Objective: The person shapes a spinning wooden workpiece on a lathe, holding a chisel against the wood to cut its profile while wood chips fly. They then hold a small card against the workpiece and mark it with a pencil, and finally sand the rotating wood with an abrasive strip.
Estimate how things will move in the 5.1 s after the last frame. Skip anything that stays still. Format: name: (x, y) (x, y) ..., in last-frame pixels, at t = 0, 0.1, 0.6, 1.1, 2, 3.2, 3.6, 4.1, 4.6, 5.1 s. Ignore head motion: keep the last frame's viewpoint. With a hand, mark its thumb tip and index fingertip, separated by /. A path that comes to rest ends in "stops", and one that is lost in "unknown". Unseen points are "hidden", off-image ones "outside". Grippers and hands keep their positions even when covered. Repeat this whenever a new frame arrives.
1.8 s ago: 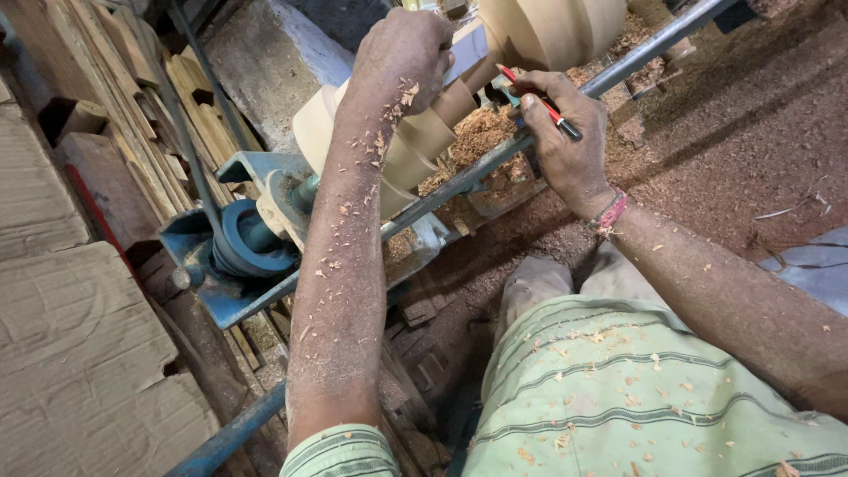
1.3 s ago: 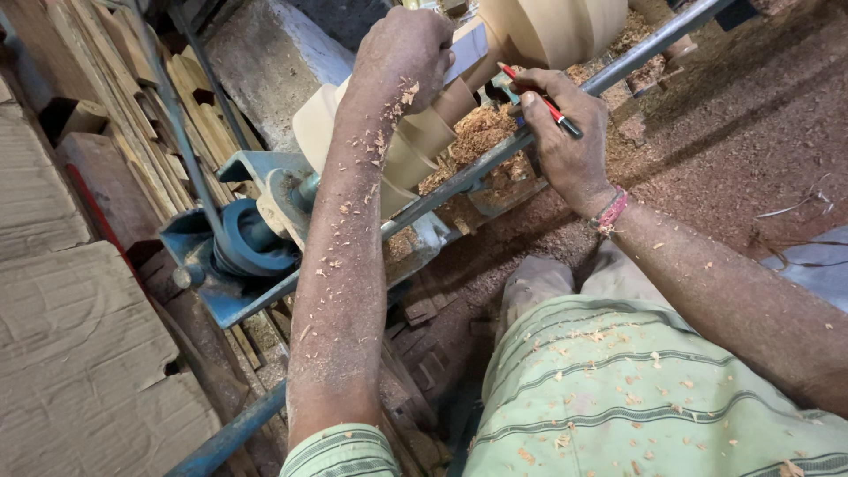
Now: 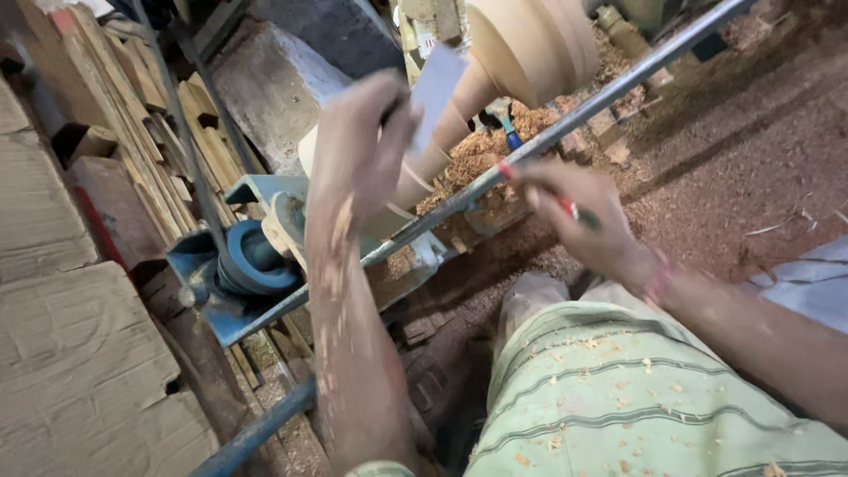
red pencil: (551, 196) (576, 239) (670, 248) hidden hidden hidden hidden hidden hidden hidden
small white card: (435, 93) (459, 190) (639, 270) outside hidden hidden hidden hidden hidden hidden
left hand: (417, 128)/(411, 123) (435, 211)/(438, 204) (624, 266)/(626, 255) (534, 307)/(528, 302) (543, 332)/(539, 328) (548, 340)/(545, 339) (545, 342)/(545, 341) (564, 274)/(561, 268) (504, 197)/(499, 204) (519, 290)/(523, 296)
right hand: (536, 194)/(518, 179) (566, 240)/(551, 225) (662, 260)/(651, 246) (736, 17)/(743, 4) outside (695, 15)/(698, 21) (692, 19)/(700, 22) (714, 150)/(701, 138) (688, 233)/(668, 212) (578, 209)/(586, 172)

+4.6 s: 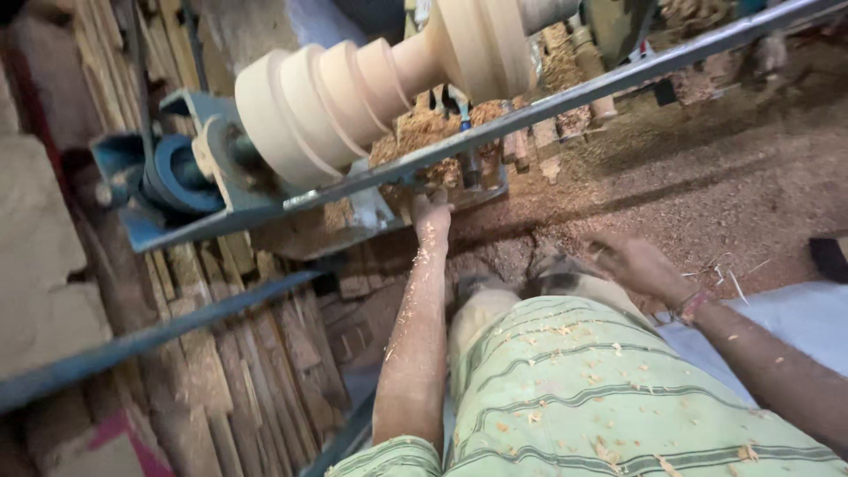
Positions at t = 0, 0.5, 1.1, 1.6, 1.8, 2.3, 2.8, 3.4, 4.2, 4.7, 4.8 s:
smooth flat steel chisel: hidden hidden hidden hidden hidden hidden hidden (539, 205) (522, 153) hidden hidden
left hand: (444, 181)/(439, 186) (437, 270)/(440, 276) (444, 270)/(446, 264) (525, 158)/(524, 129) (511, 146)/(503, 138) (500, 166)/(490, 156) (495, 151)/(490, 134) (503, 164)/(497, 152) (504, 184)/(505, 185) (500, 212)/(505, 212) (495, 225)/(500, 226)
right hand: (587, 257)/(579, 234) (501, 210)/(519, 178) (488, 172)/(491, 168) (518, 151)/(514, 145) (519, 147)/(515, 148) (499, 189)/(513, 170) (489, 128)/(497, 125) (533, 242)/(531, 247) (504, 158)/(514, 142) (481, 172)/(479, 172) (483, 184)/(485, 185)

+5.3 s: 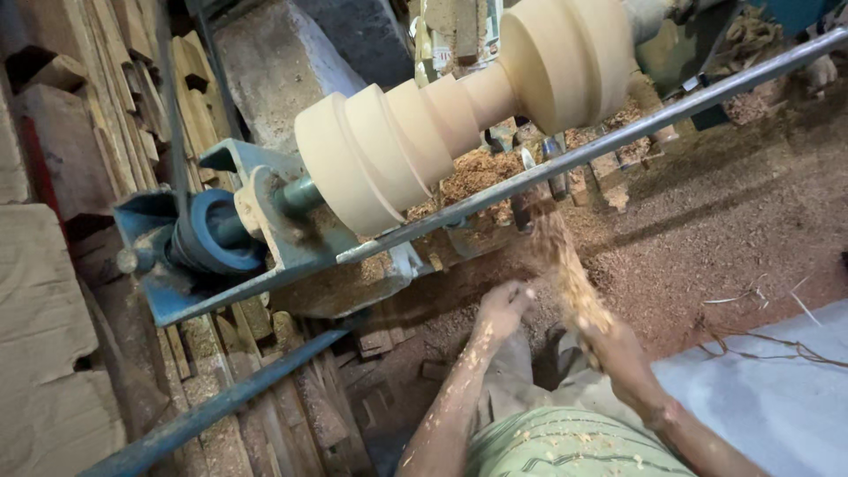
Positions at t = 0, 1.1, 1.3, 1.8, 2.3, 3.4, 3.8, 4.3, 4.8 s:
wide rasp-textured chisel: (566, 262) (599, 281) (594, 274) (596, 260) (600, 259) (614, 248) stops
left hand: (529, 293)/(532, 297) (561, 190)/(578, 187) (552, 176)/(575, 185) (543, 163)/(577, 184) (543, 160)/(581, 189) (549, 158)/(578, 182) (551, 158)/(578, 185) (550, 158)/(583, 182) (552, 157)/(586, 182)
right hand: (581, 324)/(581, 335) (624, 357)/(625, 307) (611, 359)/(625, 283) (620, 343)/(629, 267) (623, 345)/(633, 270) (648, 326)/(648, 249) (650, 334)/(653, 258) (634, 331)/(638, 255) (643, 336)/(645, 261)

